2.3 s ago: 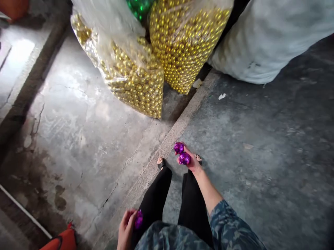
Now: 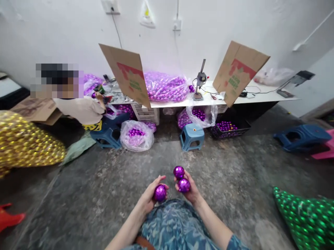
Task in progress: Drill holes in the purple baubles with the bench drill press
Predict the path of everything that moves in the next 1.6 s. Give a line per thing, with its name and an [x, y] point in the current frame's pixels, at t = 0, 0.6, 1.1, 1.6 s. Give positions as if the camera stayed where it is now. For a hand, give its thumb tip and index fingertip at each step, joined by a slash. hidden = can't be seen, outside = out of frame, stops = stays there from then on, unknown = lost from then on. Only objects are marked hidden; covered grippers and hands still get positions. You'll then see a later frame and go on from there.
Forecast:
purple bauble: [160, 192] [164, 148] [174, 122] [177, 102]
pair of purple baubles: [182, 179] [201, 138] hidden hidden
left hand: [162, 176]/[165, 177] [164, 144]/[164, 144] [172, 119]/[173, 119] [179, 99]/[179, 101]
right hand: [181, 173]/[174, 176] [203, 134]/[199, 134] [201, 105]/[198, 108] [194, 118]/[194, 120]

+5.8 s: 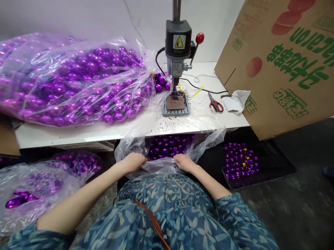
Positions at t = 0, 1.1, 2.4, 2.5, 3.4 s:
purple bauble: hidden [150, 114] [176, 128] [179, 128] [158, 112]
open clear plastic bag of baubles: [167, 149] [174, 147] stops
left hand: [139, 164]/[144, 165] [145, 105]/[150, 108] [140, 99]/[140, 96] [139, 101]/[139, 98] [159, 111]/[157, 109]
right hand: [172, 166]/[173, 160] [177, 148]/[175, 146] [173, 131]/[176, 124] [176, 131]/[180, 124] [177, 126]/[178, 125]

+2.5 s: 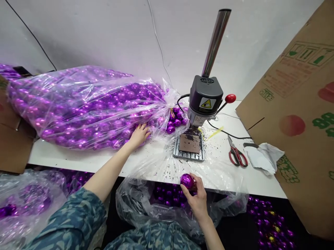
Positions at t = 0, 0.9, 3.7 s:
purple bauble: [187, 182] [166, 156] [161, 156]
left hand: [150, 133]/[151, 130] [167, 156]/[167, 150] [157, 152]/[159, 148]
right hand: [183, 185]/[189, 175] [185, 179]/[186, 174] [117, 195]/[117, 198]

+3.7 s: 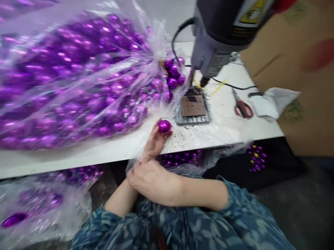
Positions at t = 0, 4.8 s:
purple bauble: [164, 127] [156, 132]
left hand: [158, 125]/[159, 119] [151, 126]/[154, 124]
right hand: [131, 181]/[132, 182] [269, 151]/[260, 148]

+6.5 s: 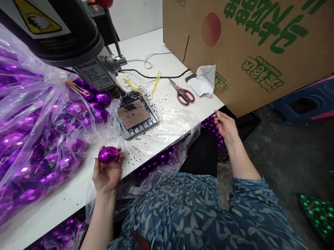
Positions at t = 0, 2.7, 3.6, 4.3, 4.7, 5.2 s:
purple bauble: [109, 155] [112, 150] [118, 128] [115, 126] [117, 113] [126, 107]
open clear plastic bag of baubles: [154, 165] [161, 163] stops
drill press lever with red knob: [105, 3] [105, 3] [105, 3] [105, 3] [105, 3] outside
left hand: [93, 156]/[102, 148] [101, 152]/[106, 143] [108, 128]/[115, 123] [109, 124]/[113, 122] [119, 114]/[113, 108] [130, 110]/[123, 102]
right hand: [218, 111]/[214, 112] [171, 159]/[171, 154] [182, 156]/[177, 148] [177, 150]/[170, 147] outside outside

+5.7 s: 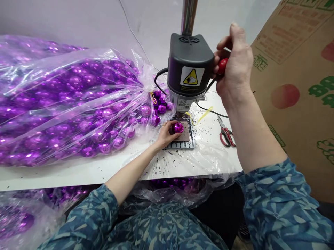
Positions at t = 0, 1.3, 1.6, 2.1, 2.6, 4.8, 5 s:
drill press lever with red knob: [223, 67] [216, 105] [216, 106] [226, 94] [222, 68] hidden [217, 106]
right hand: [234, 20]/[212, 43] [233, 80]/[213, 112] [229, 85]/[212, 115] [256, 54]/[226, 81] [245, 26]/[229, 43] unknown

